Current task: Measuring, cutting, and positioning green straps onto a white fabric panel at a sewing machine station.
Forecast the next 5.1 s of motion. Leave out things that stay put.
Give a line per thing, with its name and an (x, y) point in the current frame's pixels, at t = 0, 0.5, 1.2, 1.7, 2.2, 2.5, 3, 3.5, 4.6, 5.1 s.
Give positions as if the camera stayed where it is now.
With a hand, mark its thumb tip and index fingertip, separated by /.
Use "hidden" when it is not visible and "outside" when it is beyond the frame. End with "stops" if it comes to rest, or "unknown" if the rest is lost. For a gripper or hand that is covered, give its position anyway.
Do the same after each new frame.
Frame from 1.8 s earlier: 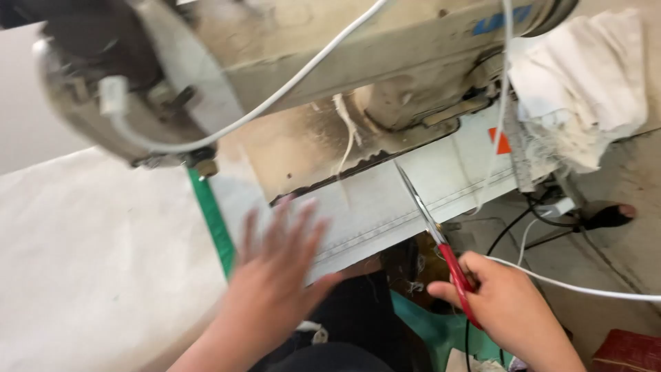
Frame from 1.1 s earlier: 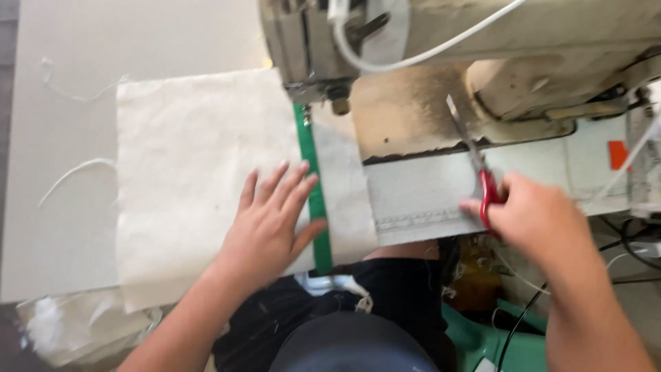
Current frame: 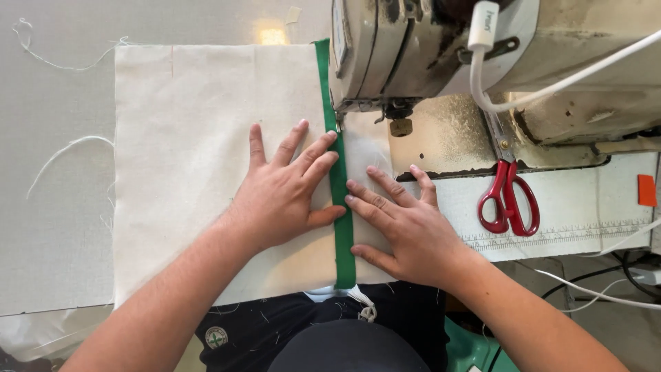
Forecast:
white fabric panel: (253, 174) (250, 142) (250, 144) (251, 116) (246, 122) stops
green strap: (340, 196) (339, 191) (340, 202) (339, 193) (338, 214) stops
metal ruler: hidden hidden hidden hidden hidden hidden (660, 191) (602, 301) (324, 292) (325, 299)
left hand: (344, 211)/(333, 155) (346, 203)/(336, 136) (342, 228)/(332, 166) (343, 194)/(332, 133) (333, 334)/(303, 320) (343, 365)/(321, 338) (334, 324)/(317, 305) (215, 307)/(200, 286) (325, 250)/(317, 199) (326, 255)/(316, 205)
right hand: (351, 250)/(346, 199) (349, 229)/(347, 188) (349, 282)/(343, 232) (347, 245)/(341, 203) (400, 341)/(390, 324) (517, 267)/(508, 246) (642, 234)/outside (519, 332)/(519, 325) unknown

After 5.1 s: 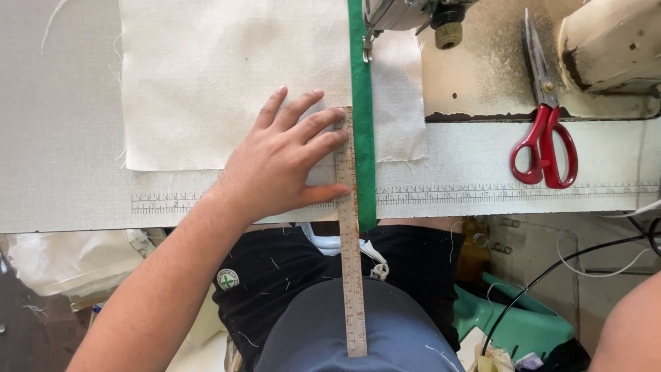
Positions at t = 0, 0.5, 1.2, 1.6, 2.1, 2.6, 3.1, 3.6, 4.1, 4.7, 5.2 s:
green strap: (364, 155) (364, 155) (364, 155) (364, 155) (364, 155) (364, 155) (368, 200) (368, 227) (426, 300) (389, 261) (351, 117)
metal ruler: (350, 232) (347, 232) (349, 232) (350, 231) (349, 233) (349, 225) (482, 166) (495, 122) stops
orange tailor's chalk: hidden hidden (359, 97) (358, 99) (452, 74) (494, 58) stops
left hand: (351, 191)/(343, 138) (350, 191)/(342, 136) (349, 188)/(344, 143) (351, 187)/(344, 141) (350, 189)/(348, 141) (341, 267)/(334, 238) (351, 267)/(352, 279) (333, 339)/(329, 326) (167, 363)/(143, 369) outside outside

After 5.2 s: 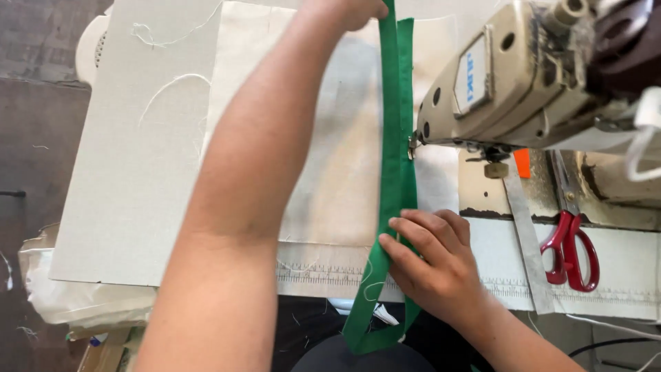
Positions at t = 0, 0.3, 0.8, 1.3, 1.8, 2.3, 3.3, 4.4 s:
green strap: (393, 207) (388, 197) (386, 197) (392, 205) (403, 219) (408, 228) (403, 221) (397, 227)
orange tailor's chalk: (523, 163) (523, 163) (523, 163) (523, 163) (523, 163) (523, 162) (475, 183) (392, 195)
left hand: (377, 23)/(371, 24) (391, 25)/(380, 25) (379, 41)/(383, 43) (396, 76)/(393, 42) (395, 189)/(393, 163) (397, 221)/(394, 176) (392, 219)/(392, 174) (390, 212)/(388, 175)
right hand: (388, 247)/(384, 242) (383, 245)/(379, 240) (381, 248)/(373, 238) (392, 252)/(383, 247) (393, 260)/(384, 249) (528, 168)/(536, 173) (477, 191)/(466, 185) (403, 194)/(392, 188)

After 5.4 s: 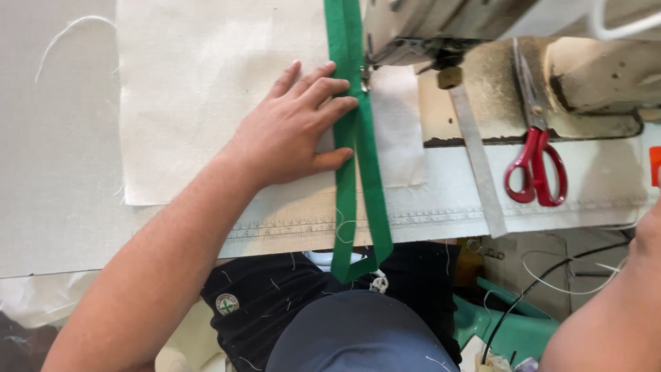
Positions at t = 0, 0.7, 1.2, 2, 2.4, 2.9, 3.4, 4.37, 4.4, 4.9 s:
white fabric panel: (268, 74) (268, 74) (268, 74) (268, 74) (268, 74) (268, 74) (276, 64) (272, 33) (273, 30) (269, 19)
green strap: (364, 165) (358, 181) (361, 182) (368, 177) (368, 177) (368, 177) (368, 171) (365, 141) (364, 139) (363, 134)
metal ruler: (476, 153) (476, 153) (485, 147) outside outside outside stops
left hand: (353, 156)/(357, 99) (340, 278)/(360, 207) (327, 289)/(323, 277) (371, 165)/(364, 109) (375, 168)/(369, 114) (376, 170)/(365, 123) (370, 164)/(365, 106) (373, 131)/(361, 70) (373, 128)/(361, 67) (372, 115)/(363, 46)

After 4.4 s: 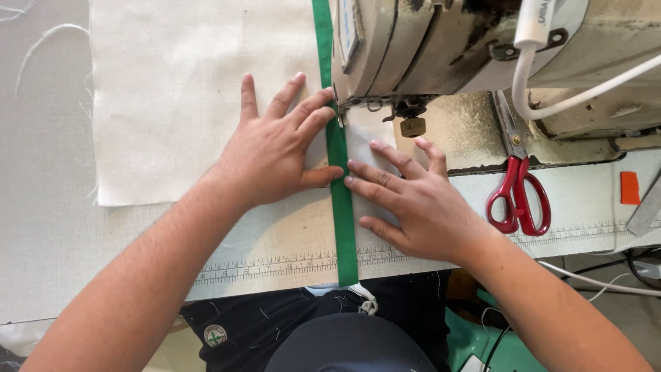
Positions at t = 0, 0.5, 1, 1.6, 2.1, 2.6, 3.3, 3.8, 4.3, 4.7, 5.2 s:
white fabric panel: (243, 77) (239, 65) (242, 57) (248, 52) (220, 159) (262, 203) (257, 202) (258, 197) (256, 195) (257, 193) (272, 215)
green strap: (340, 179) (339, 173) (338, 171) (342, 166) (374, 165) (391, 129) (391, 130) (393, 124) (391, 119) (390, 118) (360, 121)
left hand: (346, 171)/(333, 109) (345, 158)/(335, 88) (345, 156)/(335, 87) (347, 148)/(338, 85) (253, 81)/(237, 45) (301, 171)/(289, 127) (331, 183)/(335, 138) (329, 170)/(336, 126) (329, 167)/(333, 121) (327, 165)/(333, 119) (219, 149)/(231, 118)
right hand: (360, 223)/(347, 180) (563, 243)/(548, 219) unknown

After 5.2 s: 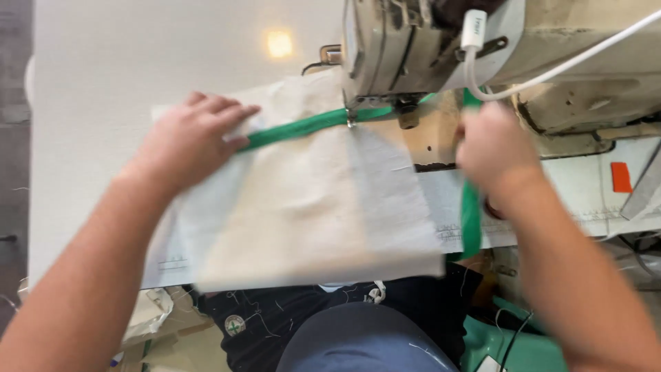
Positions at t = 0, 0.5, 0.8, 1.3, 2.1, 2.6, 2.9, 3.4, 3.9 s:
white fabric panel: (294, 188) (397, 195) (425, 187) (421, 182) (415, 142) (411, 135) (411, 134) (407, 103) (401, 63)
green strap: (367, 114) (330, 185) (357, 190) (355, 189) (351, 158) (350, 151) (348, 147) (346, 127) (338, 91)
left hand: (248, 140)/(257, 114) (331, 199)/(335, 143) (366, 212)/(347, 154) (369, 242)/(353, 171) (359, 196)/(352, 131) (363, 250)/(356, 173) (362, 246)/(351, 170) (361, 202)/(350, 128) (356, 154)/(343, 87)
right hand: (464, 144)/(459, 120) (361, 181)/(373, 140) (377, 212)/(371, 154) (368, 232)/(359, 178) (362, 195)/(358, 150) (385, 271)/(364, 245) (384, 266)/(363, 239) (381, 226)/(360, 197) (376, 185)/(354, 157)

